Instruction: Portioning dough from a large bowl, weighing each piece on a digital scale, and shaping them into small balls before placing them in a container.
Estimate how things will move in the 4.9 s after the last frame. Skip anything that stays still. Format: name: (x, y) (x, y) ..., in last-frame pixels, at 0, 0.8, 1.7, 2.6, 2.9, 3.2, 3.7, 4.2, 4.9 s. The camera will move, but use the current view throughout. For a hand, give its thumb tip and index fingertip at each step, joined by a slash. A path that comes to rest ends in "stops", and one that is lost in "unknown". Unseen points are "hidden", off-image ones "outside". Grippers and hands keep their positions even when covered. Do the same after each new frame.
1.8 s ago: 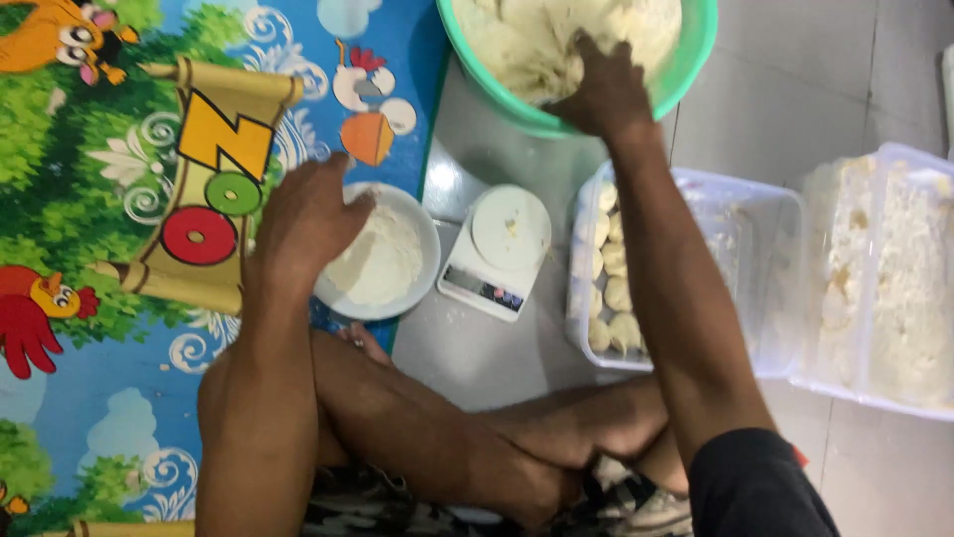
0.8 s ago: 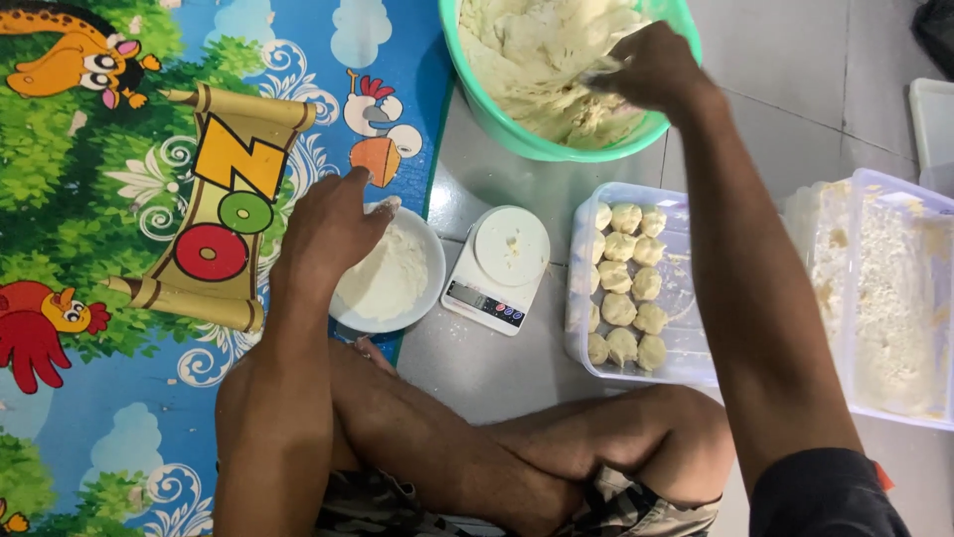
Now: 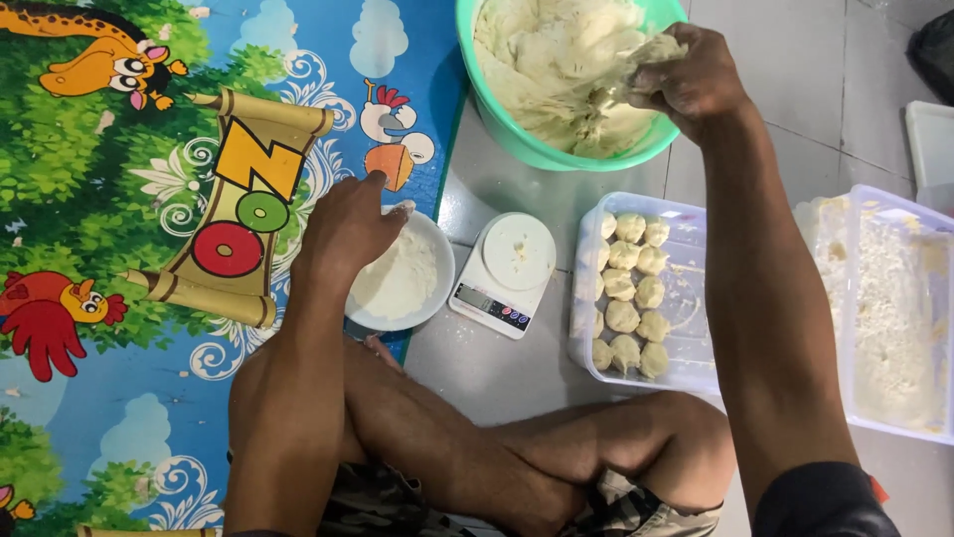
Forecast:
portion of pale dough: (650, 63) (649, 60) (528, 242) (522, 246) (521, 245) (543, 235) (529, 241) stops
left hand: (409, 209)/(382, 179) (411, 214)/(390, 185) (414, 220)/(394, 193) (413, 221)/(393, 192) (421, 223)/(397, 188) (417, 221)/(395, 191) (416, 222)/(396, 195) (423, 224)/(401, 198) (411, 217)/(390, 190)
right hand: (631, 79)/(657, 36) (630, 64)/(656, 43) (536, 251)/(538, 218) (543, 235)/(556, 178) (536, 242)/(566, 179) (558, 233)/(558, 195) (549, 233)/(545, 203) (576, 220)/(601, 187) (546, 252)/(555, 217)

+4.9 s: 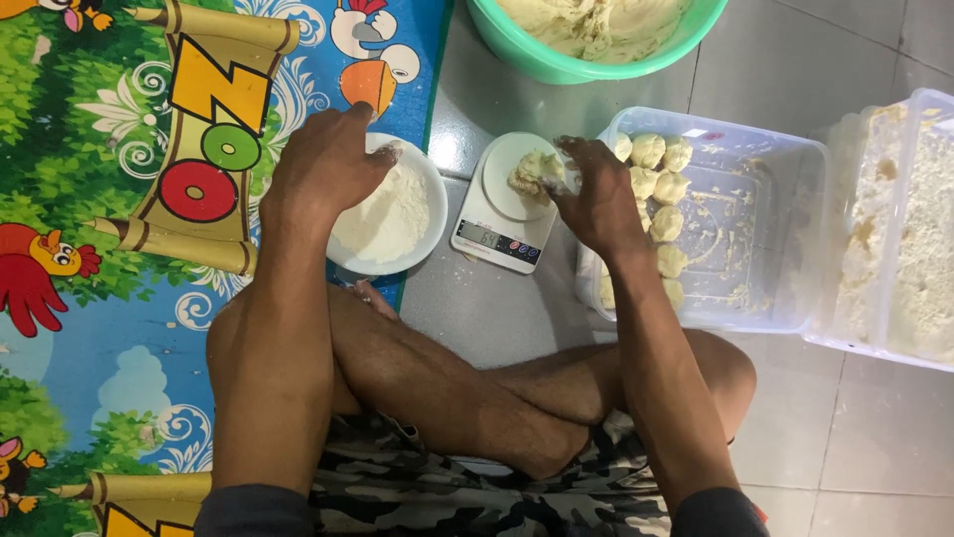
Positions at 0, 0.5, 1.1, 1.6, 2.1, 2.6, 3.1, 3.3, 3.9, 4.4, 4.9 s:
portion of pale dough: (535, 173) (535, 175) (549, 161) (516, 188) (499, 192) (410, 96) (420, 100) (426, 105) (434, 107) (407, 160) (399, 181)
small scrap of dough: hidden hidden hidden hidden (546, 210) (614, 60) (615, 18) hidden hidden hidden hidden
left hand: (388, 147)/(363, 116) (387, 148)/(364, 116) (393, 148)/(371, 113) (532, 183)/(539, 142) (506, 204)/(510, 169) (431, 92)/(422, 66) (450, 103)/(442, 76) (453, 111)/(447, 84) (443, 101)/(451, 86) (408, 158)/(351, 45) (390, 158)/(365, 143)
right hand: (549, 183)/(559, 141) (543, 190)/(546, 154) (571, 169)/(576, 152) (534, 196)/(540, 183) (541, 219)/(554, 206) (620, 78)/(643, 84) (607, 20)/(603, 13) (625, 37)/(604, 34) (564, 59)/(569, 20) (401, 182)/(403, 144) (403, 204)/(405, 179)

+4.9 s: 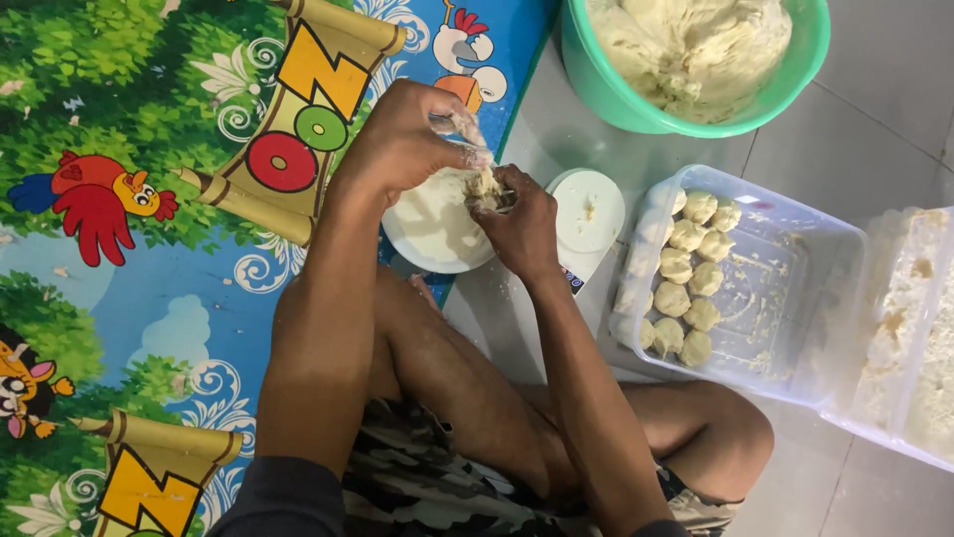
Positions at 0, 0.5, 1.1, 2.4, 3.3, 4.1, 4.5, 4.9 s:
portion of pale dough: (483, 186) (443, 188) (443, 221) hidden (444, 208) (439, 209) (433, 215) (433, 203)
left hand: (489, 164)/(470, 146) (476, 109)/(455, 112) (482, 109)/(471, 90) (498, 109)/(476, 95) stops
right hand: (479, 208)/(486, 186) (461, 224)/(456, 205) (443, 241)/(439, 233) (484, 216)/(454, 175) (464, 207)/(443, 184) (446, 215)/(442, 163) (447, 227)/(443, 197) (465, 237)/(423, 204)

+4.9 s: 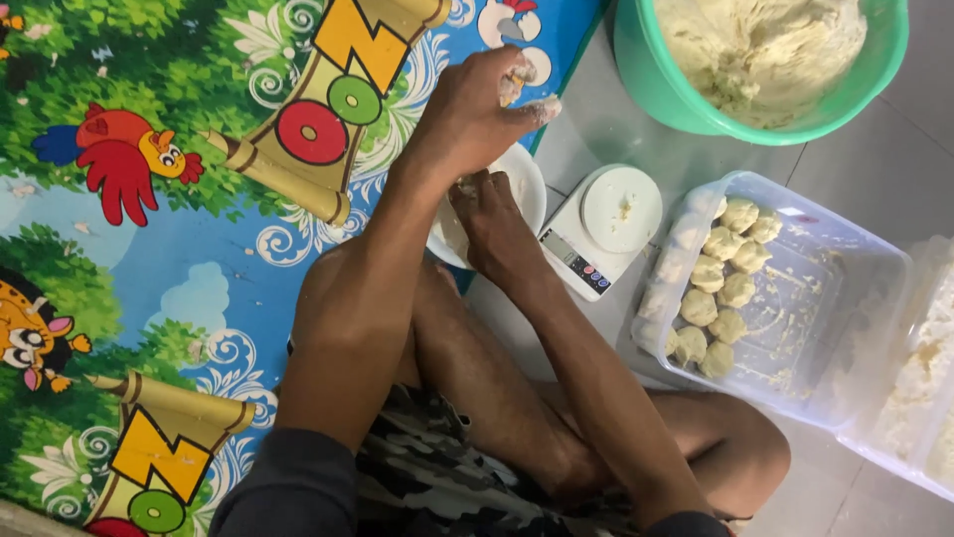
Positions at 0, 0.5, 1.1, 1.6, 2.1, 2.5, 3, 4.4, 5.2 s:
right hand: (496, 228)/(457, 190) (471, 190)/(479, 171) (486, 213)/(489, 216) (471, 192)/(480, 190) (456, 196)/(465, 171) (460, 196)/(468, 189) (478, 209)/(455, 187) (490, 187)/(477, 147) (468, 197)/(459, 188)

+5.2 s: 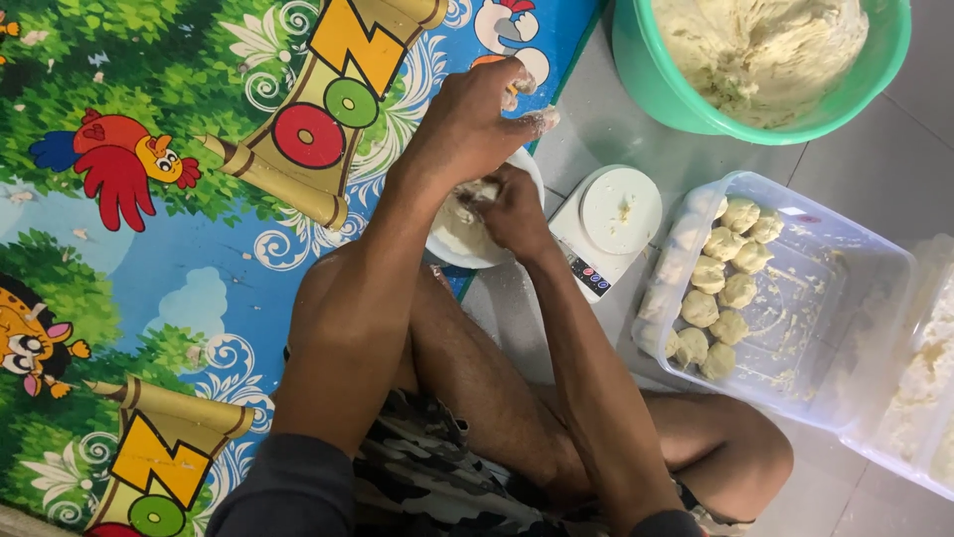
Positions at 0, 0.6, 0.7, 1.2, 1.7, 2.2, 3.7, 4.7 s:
right hand: (466, 199)/(458, 191) (477, 187)/(463, 171) (458, 200)/(466, 148) (492, 173)/(481, 172) (458, 193)/(462, 180) (469, 204)/(464, 162) (458, 189)/(467, 181) (477, 204)/(467, 202)

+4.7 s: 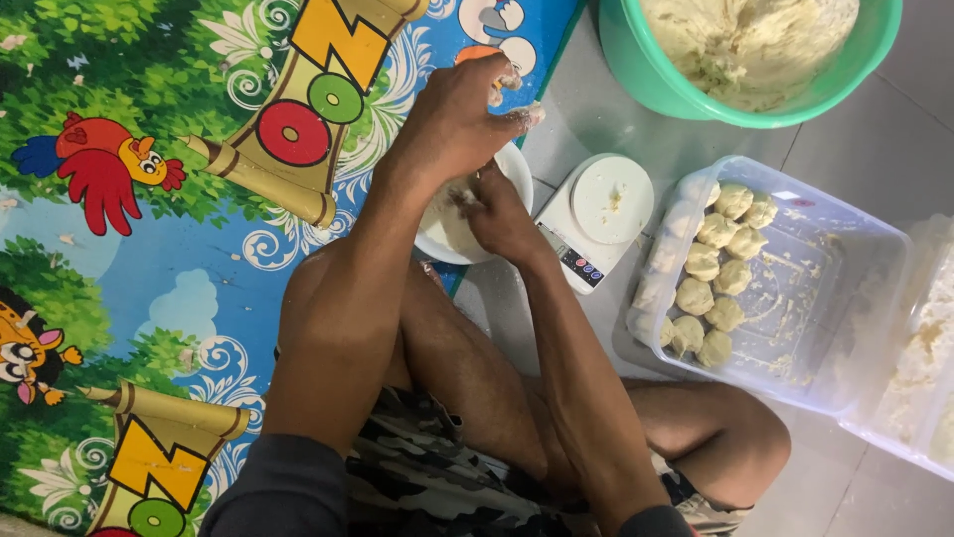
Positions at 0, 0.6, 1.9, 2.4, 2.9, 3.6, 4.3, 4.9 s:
portion of pale dough: (467, 195) (479, 188) (495, 192) (465, 197) (494, 183) (477, 201) (820, 286) (762, 346)
left hand: (533, 116)/(515, 89) (535, 118)/(516, 85) (518, 116)/(504, 66) (521, 118)/(506, 66) (520, 118)/(506, 79) (523, 121)/(501, 93) (538, 141)/(516, 113) (538, 156)/(518, 123)
right hand: (467, 199)/(457, 197) (476, 187)/(460, 170) (494, 175)/(512, 181) (469, 180)/(459, 142) (480, 173)/(486, 159) (479, 180)/(468, 185) (817, 288)/(827, 270) (766, 361)/(769, 336)

